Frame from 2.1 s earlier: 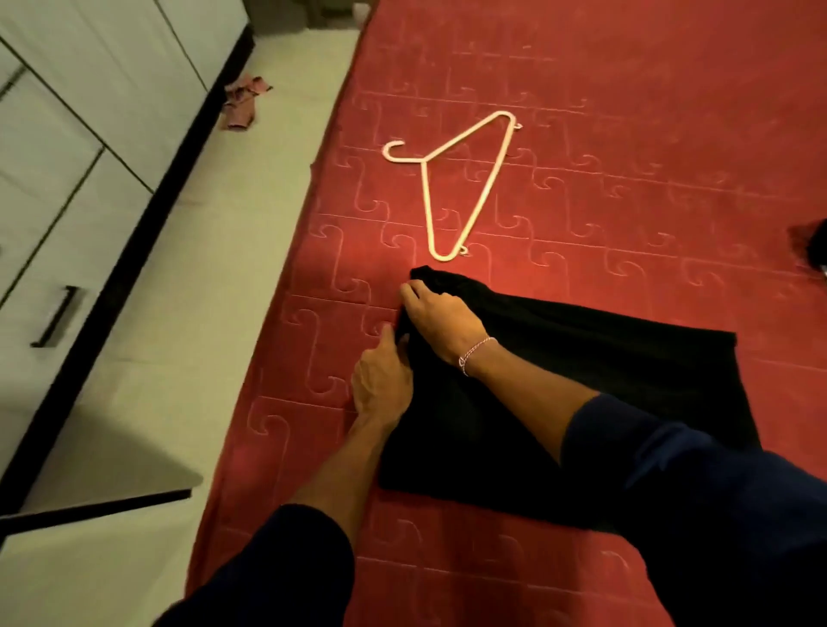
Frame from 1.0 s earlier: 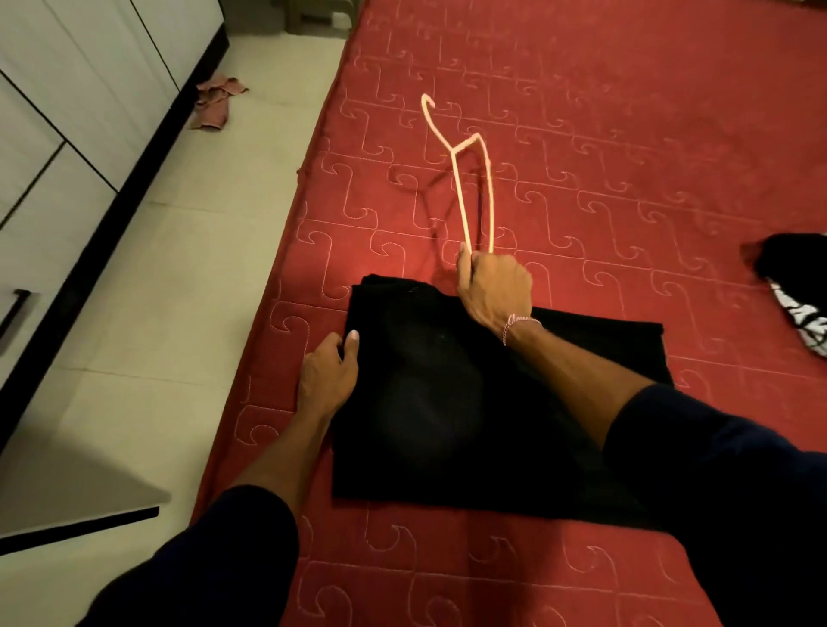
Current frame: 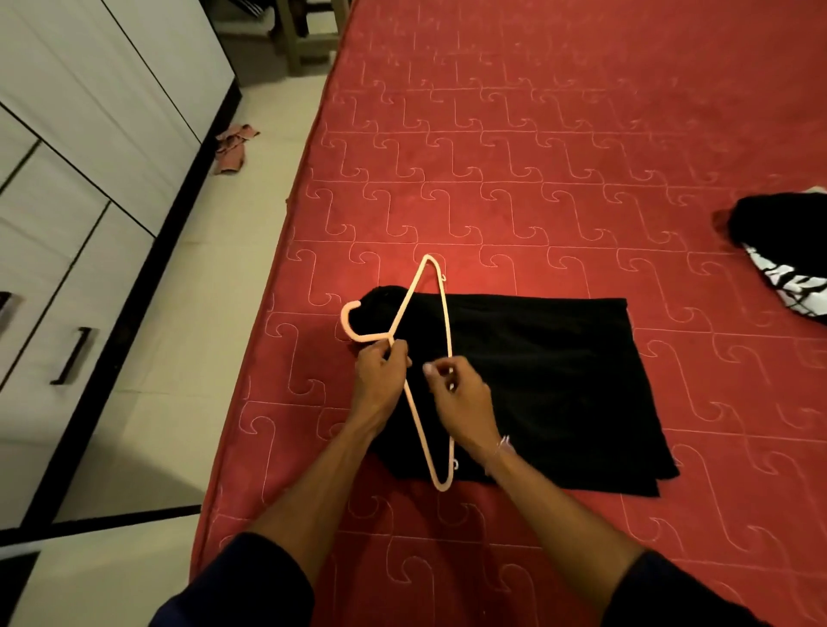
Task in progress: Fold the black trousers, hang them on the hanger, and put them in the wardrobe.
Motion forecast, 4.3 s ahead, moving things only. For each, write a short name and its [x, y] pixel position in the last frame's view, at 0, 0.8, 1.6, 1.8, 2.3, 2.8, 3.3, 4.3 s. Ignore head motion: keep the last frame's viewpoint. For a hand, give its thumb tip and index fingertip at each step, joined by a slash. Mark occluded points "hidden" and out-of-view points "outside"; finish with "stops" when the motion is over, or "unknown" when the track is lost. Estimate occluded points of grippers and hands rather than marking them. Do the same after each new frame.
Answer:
black trousers: [519, 392] [538, 390] [554, 388] [563, 391] [575, 392] [590, 385] [514, 305] hidden
peach plastic hanger: [421, 352] [427, 356] [453, 353] [478, 356] [501, 365] [537, 305] [476, 35] hidden
left hand: [400, 345]/[409, 364] [407, 332]/[414, 336] [423, 323]/[435, 342] [446, 324]/[456, 342] [471, 335]/[482, 359] [517, 264]/[522, 284] outside unknown
right hand: [429, 365]/[432, 371] [503, 338]/[487, 354] [603, 361]/[609, 378] [638, 366]/[640, 376] [657, 376]/[672, 387] [616, 330]/[635, 285] [692, 4]/[660, 33] unknown

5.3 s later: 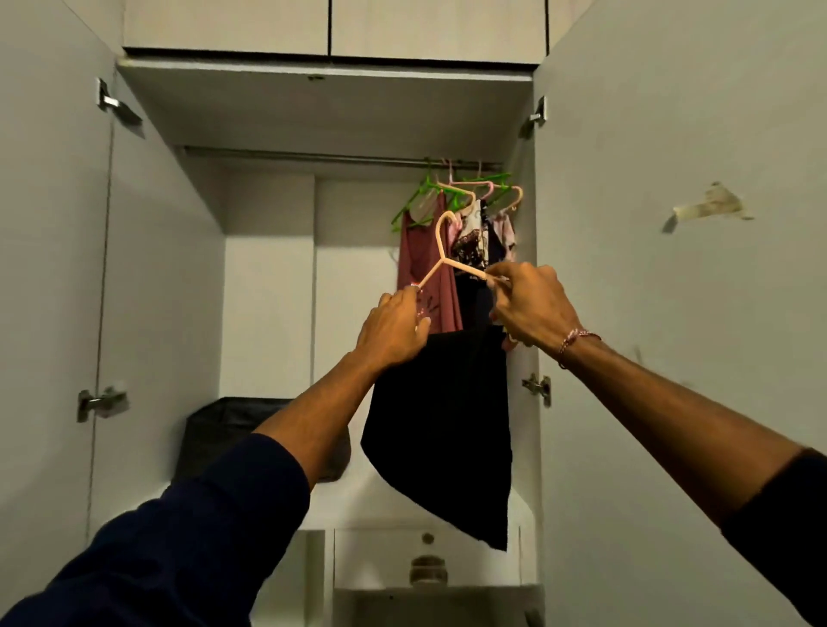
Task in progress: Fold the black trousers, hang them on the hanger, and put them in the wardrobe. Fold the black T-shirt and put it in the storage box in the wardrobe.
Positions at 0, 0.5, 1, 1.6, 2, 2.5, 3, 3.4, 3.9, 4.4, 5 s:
black trousers: [443, 427] [421, 352] [398, 324] [403, 284] [397, 262] [409, 266] [408, 273] [403, 266] [403, 266] hidden hidden
peach plastic hanger: [446, 290] [418, 259] [405, 240] [403, 213] [404, 188] [413, 191] [409, 201] [415, 203] [415, 203] hidden hidden
left hand: [428, 317]/[418, 297] [394, 281]/[388, 265] [380, 262]/[381, 251] [378, 240]/[379, 231] [386, 232]/[386, 229] [396, 229]/[395, 228] [399, 251]/[404, 239] [419, 290]/[426, 273] [517, 376]/[524, 363] outside unknown
right hand: [494, 280]/[486, 278] [444, 254]/[441, 252] [417, 240]/[415, 239] [410, 215]/[406, 213] [415, 194]/[412, 190] [424, 191]/[423, 188] [430, 204]/[434, 208] [431, 273]/[437, 272] [518, 389]/[530, 382] outside unknown

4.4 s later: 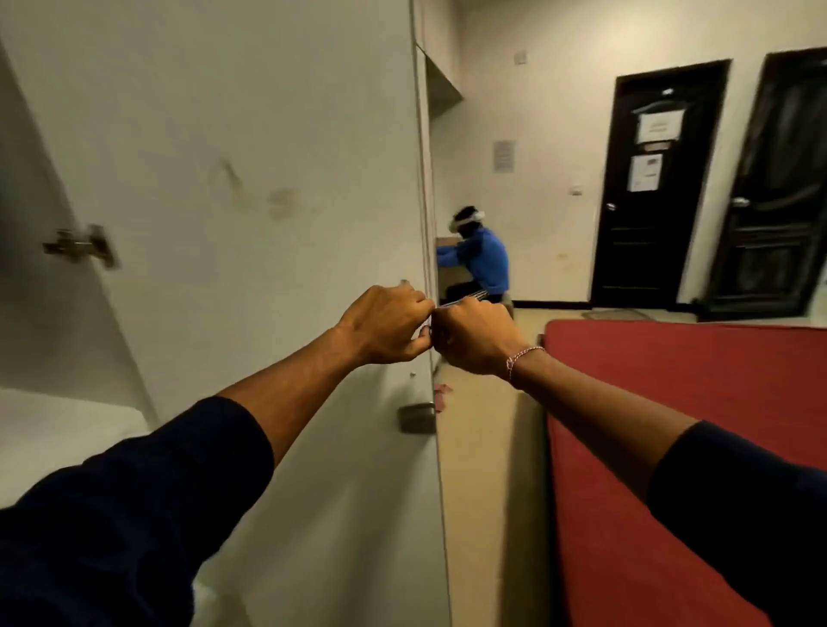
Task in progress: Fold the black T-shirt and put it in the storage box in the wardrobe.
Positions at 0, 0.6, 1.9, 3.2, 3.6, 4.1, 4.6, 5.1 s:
left hand: [430, 330]/[420, 324] [727, 455]/[726, 409] outside outside outside outside outside [756, 249]/[751, 255]
right hand: [435, 333]/[440, 333] [781, 472]/[778, 432] outside outside outside outside outside outside

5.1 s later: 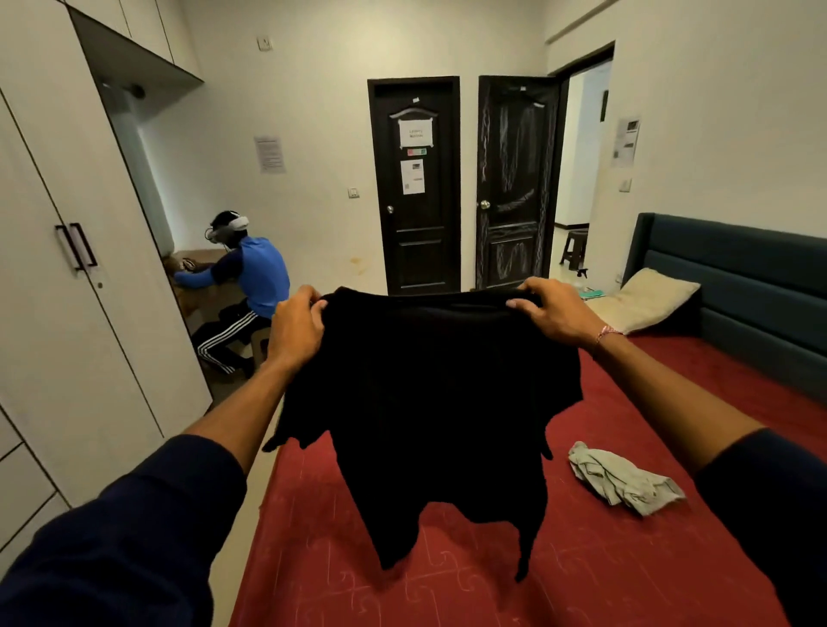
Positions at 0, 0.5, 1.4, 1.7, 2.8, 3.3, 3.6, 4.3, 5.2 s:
black T-shirt with white print: [433, 407] [422, 454] [414, 509] [410, 570] outside [303, 494] [328, 557] [281, 594] [408, 565]
left hand: [319, 300]/[318, 309] [329, 329]/[299, 323] [241, 346]/[237, 345] [247, 347]/[242, 345] [321, 460]/[307, 445] [272, 347]/[265, 333] [274, 350]/[284, 337] [178, 386]/[186, 354] [208, 393]/[204, 381]
right hand: [510, 300]/[515, 300] [518, 315]/[546, 326] [542, 370]/[526, 376] [511, 401]/[525, 396] outside/[373, 570] [345, 457]/[358, 414] [345, 528]/[352, 460] [420, 493]/[409, 479] [502, 345]/[517, 351]

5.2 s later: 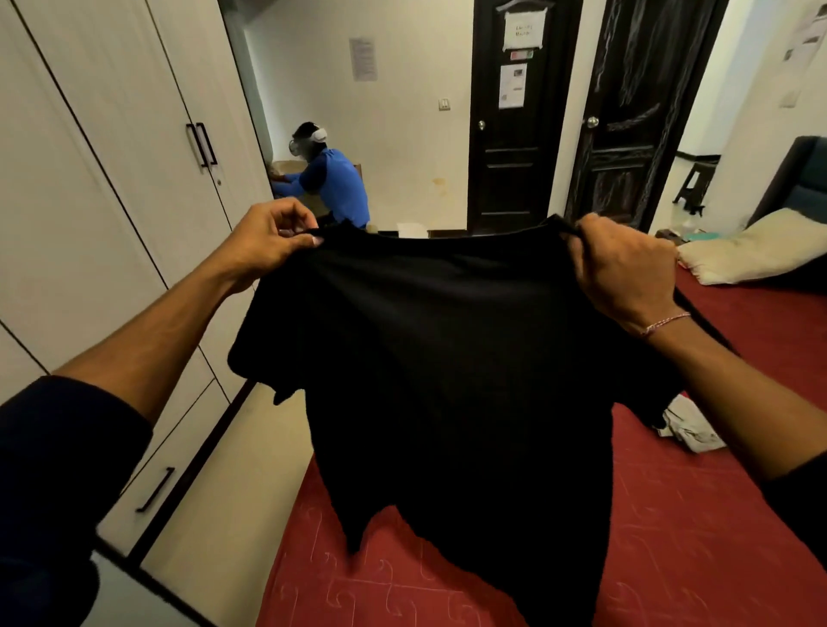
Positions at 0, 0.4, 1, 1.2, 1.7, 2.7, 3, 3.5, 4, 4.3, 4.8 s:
black T-shirt with white print: [459, 401] [454, 440] [457, 452] [458, 443] [465, 446] [459, 436] [459, 437] [457, 451] [454, 471] stops
left hand: [320, 243]/[318, 232] [387, 354]/[384, 351] [409, 388]/[405, 389] [411, 385]/[405, 384] [467, 403]/[473, 395] [538, 420]/[525, 394] [543, 432]/[525, 395] [525, 435]/[521, 419] [519, 502]/[520, 486] [536, 533]/[532, 505] [520, 537]/[515, 504]
right hand: [573, 228]/[587, 239] [510, 347]/[525, 351] [497, 391]/[506, 391] [495, 386]/[505, 385] [507, 399]/[523, 394] [560, 407]/[561, 419] [559, 406]/[566, 410] [554, 431]/[561, 443] [526, 520]/[528, 526] [559, 544]/[562, 559] [565, 557]/[571, 549]

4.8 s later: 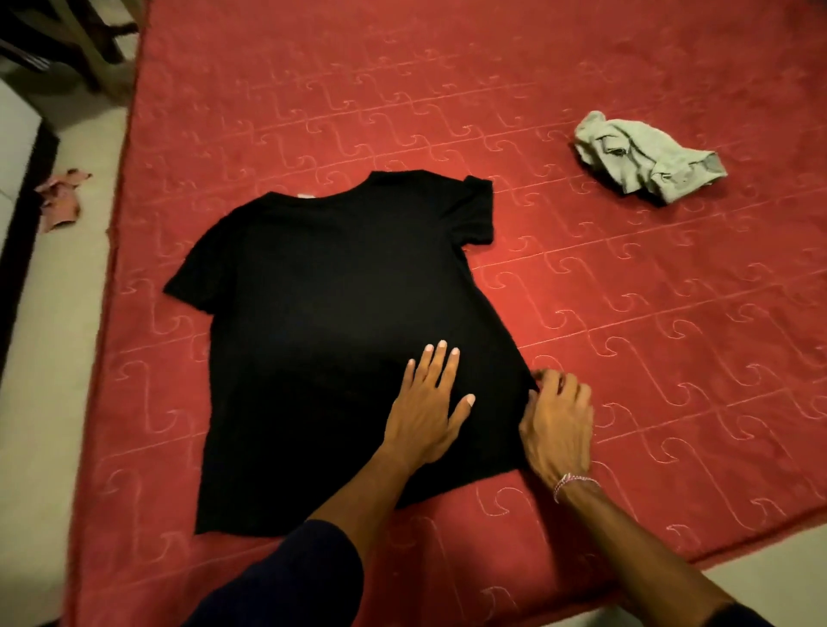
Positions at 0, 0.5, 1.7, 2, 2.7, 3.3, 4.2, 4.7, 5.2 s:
black T-shirt with white print: [351, 343] [355, 347] [336, 353] [345, 337] [337, 297] [330, 295] [340, 306] [340, 335] [333, 344]
left hand: [468, 396]/[453, 351] [237, 449]/[207, 443] [200, 461]/[169, 477] [195, 371]/[186, 373] [150, 268]/[148, 275] [142, 256]/[141, 264] [148, 264]/[135, 276] [202, 414]/[193, 428] [204, 470]/[188, 464]
right hand: [534, 399]/[541, 387] [290, 448]/[281, 418] [186, 507]/[212, 435] [225, 384]/[228, 356] [222, 264]/[240, 238] [230, 229]/[237, 206] [228, 257]/[225, 234] [221, 362]/[186, 358] [200, 361]/[182, 355]

